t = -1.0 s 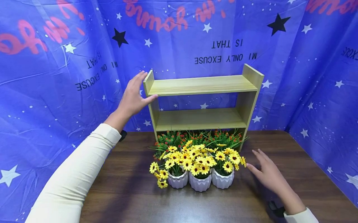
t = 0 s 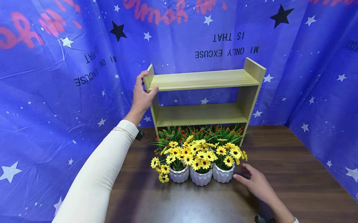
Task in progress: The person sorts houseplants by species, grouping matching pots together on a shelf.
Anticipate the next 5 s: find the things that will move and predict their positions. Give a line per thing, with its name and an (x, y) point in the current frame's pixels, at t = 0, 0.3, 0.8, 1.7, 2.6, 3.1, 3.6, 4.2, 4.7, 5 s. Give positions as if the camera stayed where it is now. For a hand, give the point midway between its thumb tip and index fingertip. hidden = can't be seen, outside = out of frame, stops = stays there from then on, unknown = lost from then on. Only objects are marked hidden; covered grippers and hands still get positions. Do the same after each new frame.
yellow daisies in ribbed white pot: (224, 165) (224, 165) (224, 164) (224, 162) (231, 155) (237, 140) (245, 120) (254, 91) (253, 76) (251, 73)
right hand: (237, 171) (232, 171) (227, 168) (226, 165) (233, 158) (239, 144) (247, 125) (255, 94) (255, 80) (253, 77)

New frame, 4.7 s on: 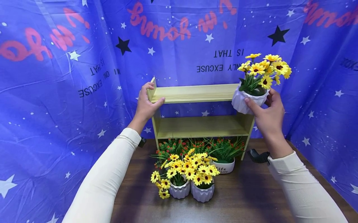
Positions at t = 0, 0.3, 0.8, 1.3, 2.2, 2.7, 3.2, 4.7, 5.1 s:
yellow daisies in ribbed white pot: (254, 89) (251, 87) (246, 78) (241, 74) (237, 72) stops
right hand: (256, 93) (253, 90) (250, 82) (245, 78) (239, 76) (247, 90) (247, 126) (207, 186) (205, 185)

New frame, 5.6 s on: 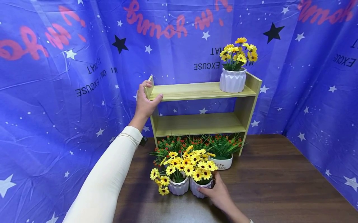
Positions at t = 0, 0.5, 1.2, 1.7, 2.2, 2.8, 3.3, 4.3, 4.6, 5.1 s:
dense yellow daisies in ribbed white pot: (201, 178) (203, 174) (212, 154) (218, 140) (221, 113) (212, 85) (207, 76) (202, 71) stops
right hand: (204, 180) (206, 178) (216, 159) (222, 144) (225, 118) (216, 89) (212, 82) (208, 76) stops

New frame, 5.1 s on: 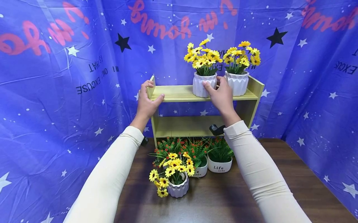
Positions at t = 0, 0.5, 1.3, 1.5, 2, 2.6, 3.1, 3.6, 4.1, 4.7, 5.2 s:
right hand: (210, 79) (211, 82) (218, 119) (214, 129) (205, 148) (204, 165) (197, 175) (186, 184) (180, 181) stops

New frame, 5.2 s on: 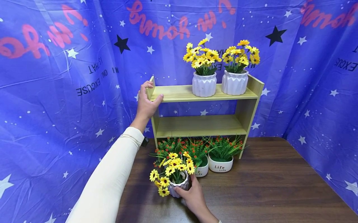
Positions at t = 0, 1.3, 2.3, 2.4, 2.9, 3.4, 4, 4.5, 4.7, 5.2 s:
drooping yellow daisies in ribbed white pot: (176, 178) (186, 156) (190, 108) (189, 104) (184, 90) (179, 85) (175, 77) stops
right hand: (180, 180) (189, 158) (193, 111) (193, 108) (188, 93) (184, 88) (179, 81) (179, 80) (181, 82) (212, 101)

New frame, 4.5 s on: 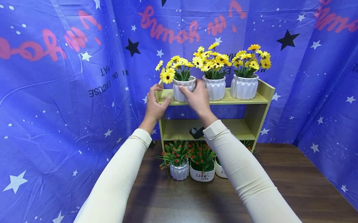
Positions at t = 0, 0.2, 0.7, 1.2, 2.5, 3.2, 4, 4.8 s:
red-flowered grass in white "Life" pot: (223, 163) (223, 163) (223, 163) (223, 163) (223, 163) (237, 159) (245, 159) (251, 158)
right hand: (187, 83) (189, 85) (220, 104) (260, 127) (238, 166) (235, 165) (243, 163) (250, 163)

